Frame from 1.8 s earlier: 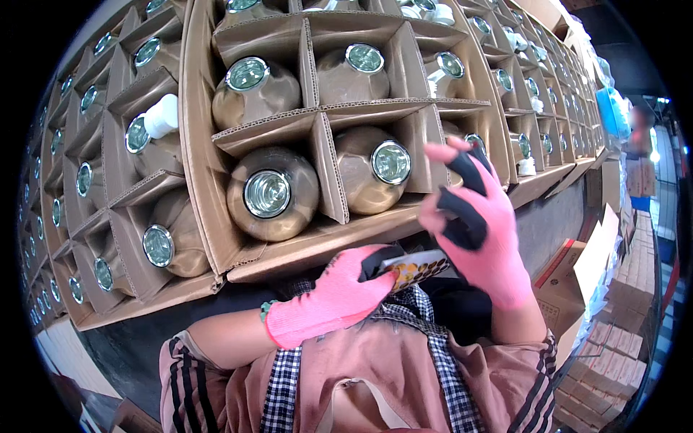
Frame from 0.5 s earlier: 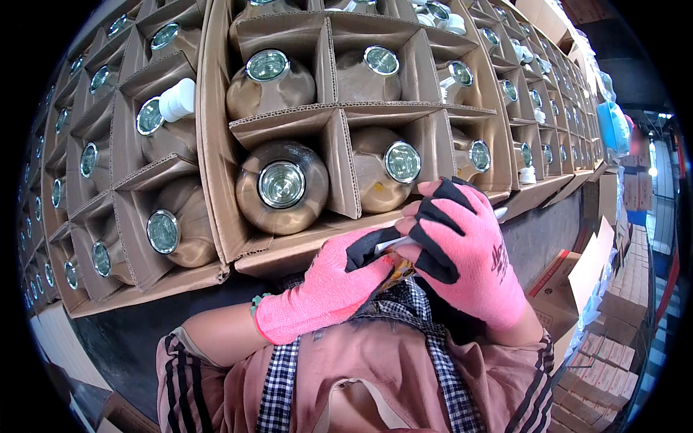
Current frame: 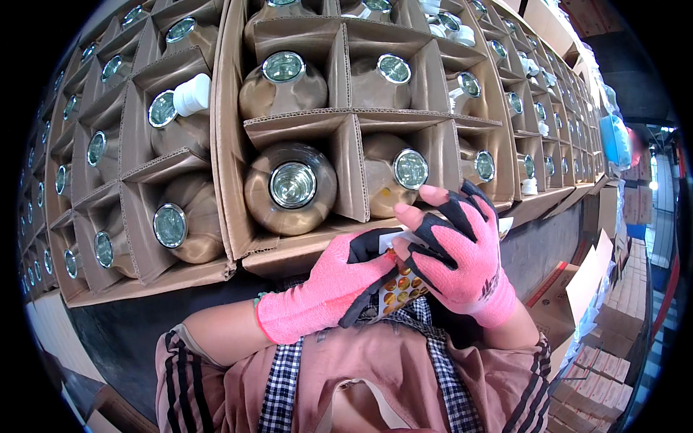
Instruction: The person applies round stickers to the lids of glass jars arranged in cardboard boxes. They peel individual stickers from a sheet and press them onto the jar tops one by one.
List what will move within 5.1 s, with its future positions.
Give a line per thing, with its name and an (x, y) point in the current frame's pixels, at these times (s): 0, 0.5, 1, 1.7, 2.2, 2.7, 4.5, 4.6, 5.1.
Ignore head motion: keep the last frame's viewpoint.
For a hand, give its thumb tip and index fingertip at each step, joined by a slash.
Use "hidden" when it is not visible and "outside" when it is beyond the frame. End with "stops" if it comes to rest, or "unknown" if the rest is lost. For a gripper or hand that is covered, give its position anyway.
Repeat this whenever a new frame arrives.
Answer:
sheet of round gold stickers: (396, 286) (417, 293) (438, 263) (453, 254) (450, 255) (455, 246) (428, 221) (427, 245) (427, 245)
left hand: (398, 255)/(408, 251) (418, 266)/(417, 239) (433, 266)/(421, 228) (435, 253)/(430, 221) (437, 257)/(437, 232) (430, 249)/(430, 230) (424, 261)/(431, 246) (421, 257)/(429, 229) (397, 249)/(411, 235)
right hand: (421, 267)/(408, 244) (349, 233)/(345, 221) (299, 216)/(284, 206) (296, 209)/(292, 194) (291, 200)/(288, 182) (263, 202)/(265, 190) (330, 252)/(309, 234) (378, 251)/(350, 237) (446, 263)/(452, 251)

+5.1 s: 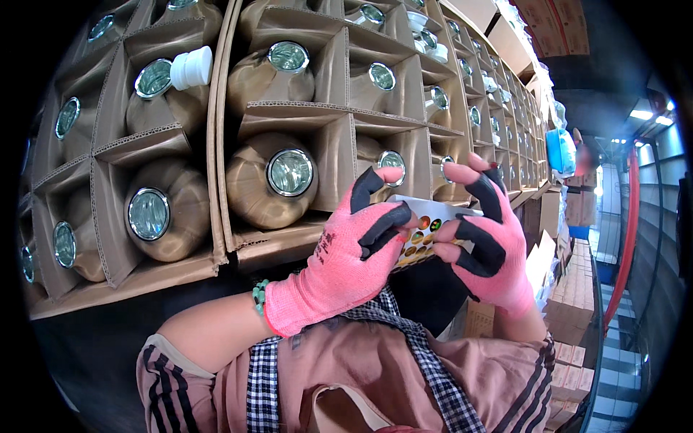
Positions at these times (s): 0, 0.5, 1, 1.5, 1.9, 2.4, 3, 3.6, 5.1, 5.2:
sheet of round gold stickers: (424, 231) (425, 225) (423, 229) (416, 232) (417, 247) hidden hidden (438, 237) (436, 230) (433, 228)
round gold sticker: (423, 222) (417, 217) (413, 220) (410, 222) hidden hidden hidden (259, 198) hidden hidden
left hand: (395, 236)/(409, 222) (406, 241)/(407, 221) (403, 237)/(402, 223) (400, 236)/(405, 207) (409, 241)/(410, 216) (423, 267)/(416, 231) (422, 266)/(424, 227) (406, 233)/(416, 196) (395, 240)/(384, 227) (394, 238)/(384, 225)
right hand: (441, 246)/(448, 234) (430, 237)/(432, 226) (429, 236)/(437, 216) (429, 229)/(434, 218) (396, 225)/(405, 209) (287, 208)/(273, 191) (276, 181)/(267, 159) (496, 179)/(494, 150) (469, 229)/(457, 210) (459, 230)/(452, 210)

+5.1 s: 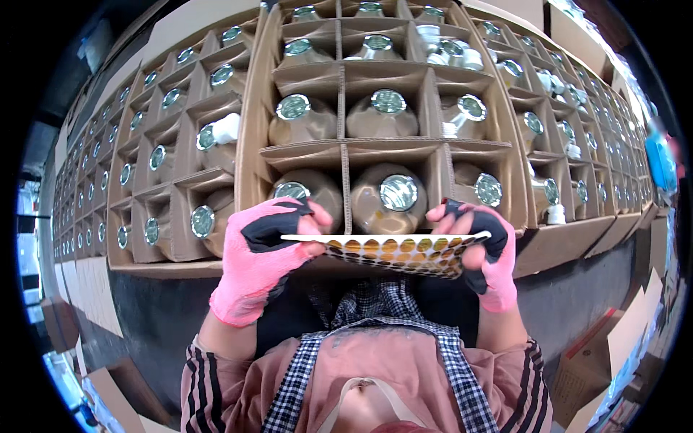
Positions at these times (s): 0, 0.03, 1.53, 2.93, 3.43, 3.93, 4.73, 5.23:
sheet of round gold stickers: (392, 252) (391, 251) (391, 220) (388, 232) (387, 239) (389, 235) (384, 223) (385, 243)
round gold sticker: hidden hidden hidden hidden hidden hidden (459, 201) (426, 174)
left hand: (324, 255)/(315, 242) (322, 253)/(314, 240) (331, 201)/(334, 201) (347, 209)/(344, 209) (356, 215)/(352, 213) (359, 212)/(355, 211) (347, 197)/(346, 201) (369, 217)/(366, 216)
right hand: (455, 256)/(451, 233) (446, 257)/(446, 234) (460, 207)/(461, 194) (493, 150)/(497, 140) (473, 134)/(471, 131) (473, 124)/(462, 110) (474, 219)/(470, 208) (435, 128)/(435, 120)

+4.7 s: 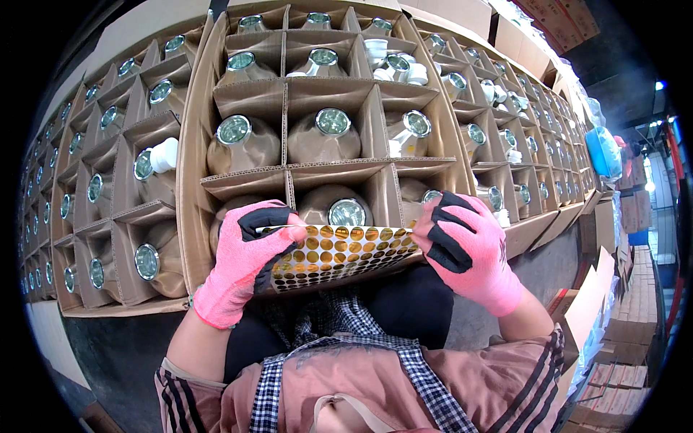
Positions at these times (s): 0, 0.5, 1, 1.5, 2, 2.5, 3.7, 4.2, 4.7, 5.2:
sheet of round gold stickers: (341, 254) (343, 274) (345, 287) (338, 254) (337, 249) (333, 247) (355, 293) (334, 245) (338, 245) (334, 253)
round gold sticker: (413, 224) (374, 192) (343, 167) (319, 148) stops
round gold sticker: hidden hidden hidden hidden hidden (390, 208) hidden (235, 163) stops
left hand: (301, 231)/(299, 234) (324, 250)/(320, 247) (333, 263)/(327, 255) (308, 232)/(307, 228) (301, 223)/(302, 223) (299, 221)/(301, 222) (344, 265)/(334, 257) (305, 225)/(305, 219) (302, 227)/(301, 221) (311, 249)/(309, 229)
right hand: (429, 241)/(426, 233) (389, 153)/(389, 146) (335, 145)/(326, 134) (396, 186)/(394, 157) (406, 227)/(410, 211) (412, 212)/(411, 203) (248, 152)/(234, 142) (400, 222)/(395, 177) (394, 218)/(397, 202) (409, 230)/(412, 212)

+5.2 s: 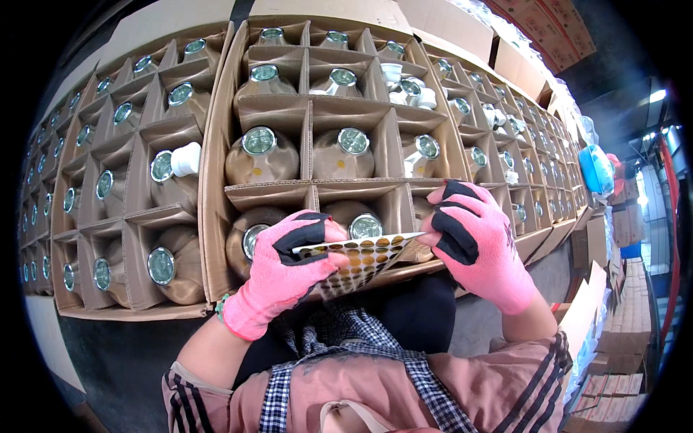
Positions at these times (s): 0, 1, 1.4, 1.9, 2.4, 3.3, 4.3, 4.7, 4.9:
sheet of round gold stickers: (363, 262) (380, 258) (380, 255) (380, 256) (380, 256) (364, 252) (369, 250) (369, 253) (372, 255)
left hand: (341, 258)/(339, 239) (336, 253)/(334, 243) (337, 245)/(332, 238) (339, 247)/(334, 242) (339, 245)/(335, 239) (333, 234)/(330, 227) (336, 232)/(330, 231) (341, 234)/(338, 232) (344, 236)/(342, 234)
right hand: (429, 242)/(434, 226) (458, 189)/(463, 174) (416, 99)/(416, 92) (411, 106)/(407, 98) (408, 99)/(402, 90) (410, 223)/(412, 207) (375, 135)/(375, 121) (348, 95)/(340, 90) (347, 93)/(338, 89)

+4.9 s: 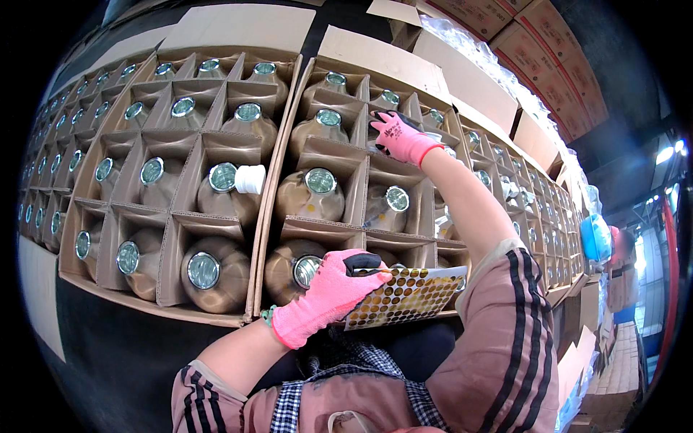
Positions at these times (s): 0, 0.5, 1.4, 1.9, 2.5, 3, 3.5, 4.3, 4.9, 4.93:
sheet of round gold stickers: (405, 296) (403, 288) (400, 292) (401, 294) (400, 291) (413, 293) (398, 309) (391, 306) (399, 290) (400, 290)
left hand: (385, 277)/(382, 275) (384, 269)/(378, 264) (378, 272)/(376, 265) (377, 280)/(380, 270) (379, 275)/(376, 271) (384, 275)/(382, 271) (400, 283)/(392, 269) (395, 279)/(390, 270) (380, 266)/(379, 260) (380, 266)/(379, 261)
right hand: (390, 151)/(382, 144) (398, 130)/(405, 117) (428, 267)/(439, 257) (433, 275)/(447, 264) (439, 279)/(436, 262) (422, 202)/(426, 194) (333, 135)/(324, 125) (324, 120)/(318, 100) (427, 270)/(431, 250) (428, 270)/(432, 251)

